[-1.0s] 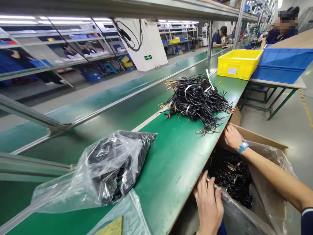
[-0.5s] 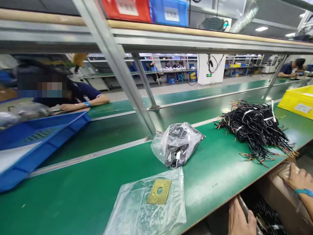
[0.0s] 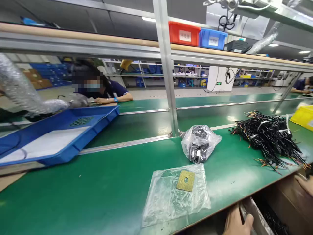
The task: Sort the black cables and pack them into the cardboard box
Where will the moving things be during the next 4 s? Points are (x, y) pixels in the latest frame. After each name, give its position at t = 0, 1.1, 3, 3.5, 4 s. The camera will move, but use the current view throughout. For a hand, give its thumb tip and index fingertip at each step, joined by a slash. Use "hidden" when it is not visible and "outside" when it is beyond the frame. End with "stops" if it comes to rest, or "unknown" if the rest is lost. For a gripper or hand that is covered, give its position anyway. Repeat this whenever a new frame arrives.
cardboard box with plastic liner: (279, 210) outside hidden hidden hidden
tied bundle of black cables: (269, 133) (269, 133) (260, 130) (237, 143) (145, 195)
left hand: (249, 220)/(237, 203) outside unknown

